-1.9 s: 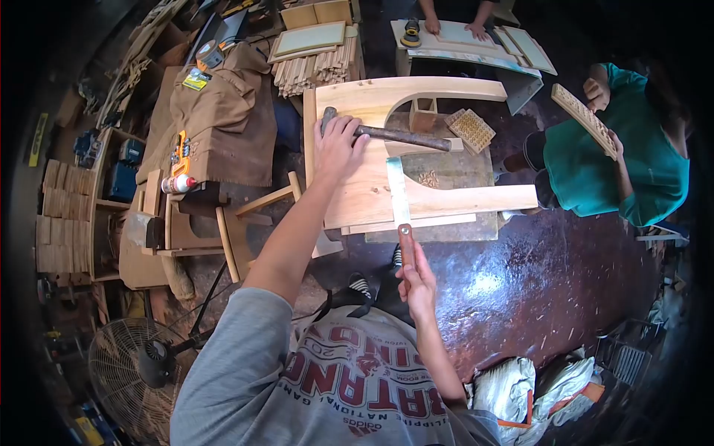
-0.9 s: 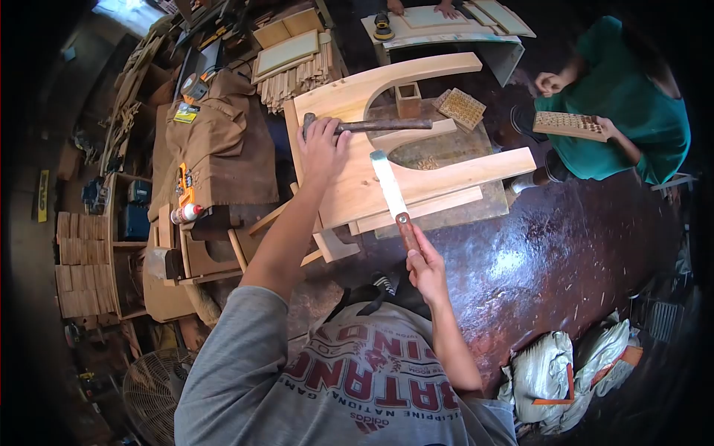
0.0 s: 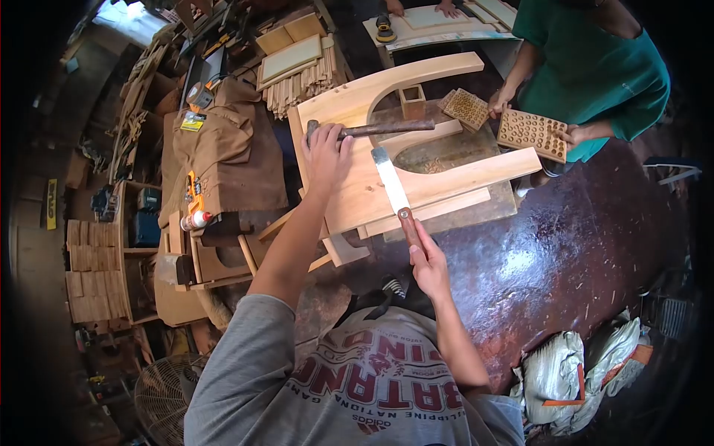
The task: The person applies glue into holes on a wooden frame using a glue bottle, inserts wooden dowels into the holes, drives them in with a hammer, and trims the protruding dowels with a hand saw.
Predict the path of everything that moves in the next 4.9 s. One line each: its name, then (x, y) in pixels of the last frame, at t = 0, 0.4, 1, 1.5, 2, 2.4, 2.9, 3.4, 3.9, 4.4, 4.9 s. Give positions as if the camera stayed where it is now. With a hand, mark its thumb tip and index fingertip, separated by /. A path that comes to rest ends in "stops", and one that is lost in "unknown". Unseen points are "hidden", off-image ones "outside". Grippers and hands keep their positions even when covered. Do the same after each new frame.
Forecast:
hand saw with wooden handle: (403, 209) (399, 209) (402, 220) (410, 239) (411, 242) (405, 245) (393, 220) (392, 219) (394, 223) (396, 226) (401, 235)
left hand: (348, 136)/(341, 125) (349, 137)/(341, 125) (349, 137)/(341, 125) (348, 137)/(342, 122) (384, 185)/(378, 182) (374, 184)/(372, 184) (358, 184)/(351, 186) (368, 188)/(364, 185) (370, 191)/(362, 188) (371, 191)/(369, 190) (372, 191)/(370, 190)
right hand: (412, 243)/(417, 217) (406, 246)/(413, 218) (413, 262)/(415, 237) (417, 277)/(422, 249) (418, 278)/(423, 250) (414, 280)/(417, 254) (402, 254)/(408, 228) (400, 254)/(406, 228) (403, 262)/(408, 235) (405, 265)/(409, 237) (412, 273)/(413, 246)

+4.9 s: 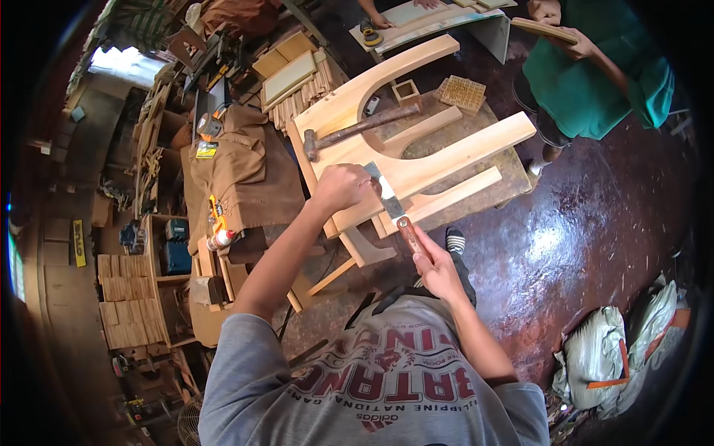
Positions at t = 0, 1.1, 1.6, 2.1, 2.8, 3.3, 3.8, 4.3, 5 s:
hand saw with wooden handle: (399, 216) (416, 198) (540, 179) (388, 68) (353, 85) (357, 87) (364, 86) stops
hammer with dark handle: (357, 128) (357, 128) (357, 128) (356, 124) (352, 165) stops
left hand: (365, 180)/(364, 180) (336, 167)/(335, 165) (413, 137)/(414, 136) (373, 103)/(368, 103) (318, 83)/(316, 84) (325, 86)/(325, 86) stops
right hand: (415, 252)/(413, 227) (430, 246)/(435, 218) (536, 227)/(549, 206) (416, 74)/(407, 67) (375, 92)/(366, 85) (380, 95)/(373, 90) (386, 94)/(378, 89) (390, 104)/(382, 97) (384, 100)/(377, 89)

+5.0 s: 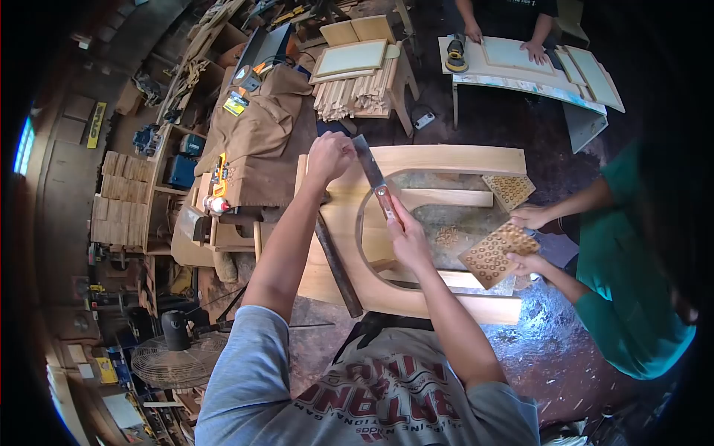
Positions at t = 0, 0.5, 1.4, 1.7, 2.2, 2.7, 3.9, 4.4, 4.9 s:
left hand: (350, 150)/(349, 150) (350, 150)/(348, 151) (348, 151)/(348, 152) (348, 150)/(348, 151) (349, 149)/(349, 151) (338, 156)/(334, 156) (341, 152)/(338, 152) stops

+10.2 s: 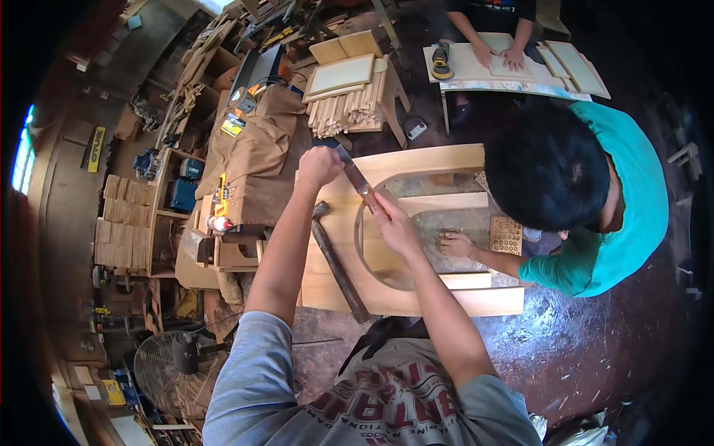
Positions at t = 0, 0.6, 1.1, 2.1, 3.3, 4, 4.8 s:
hand saw with wooden handle: (363, 187) (364, 188) (364, 183) (405, 184) (479, 229) stops
hammer with dark handle: (335, 263) (335, 263) (335, 263) (335, 263) (328, 254) (474, 236) (460, 254)
wooden stool frame with arched legs: (348, 229) (348, 229) (348, 229) (348, 229) (348, 229) (348, 229) (344, 252)
left hand: (339, 162)/(335, 161) (337, 162)/(336, 161) (335, 161)/(334, 160) (340, 172)/(338, 171) (339, 255)/(311, 235) (358, 294)/(351, 280) (289, 290)/(308, 278)
right hand: (376, 209)/(378, 191) (378, 210)/(378, 193) (377, 201)/(375, 188) (413, 217)/(417, 192) (542, 251)/(541, 245) (514, 252)/(496, 232) (402, 320)/(408, 297)

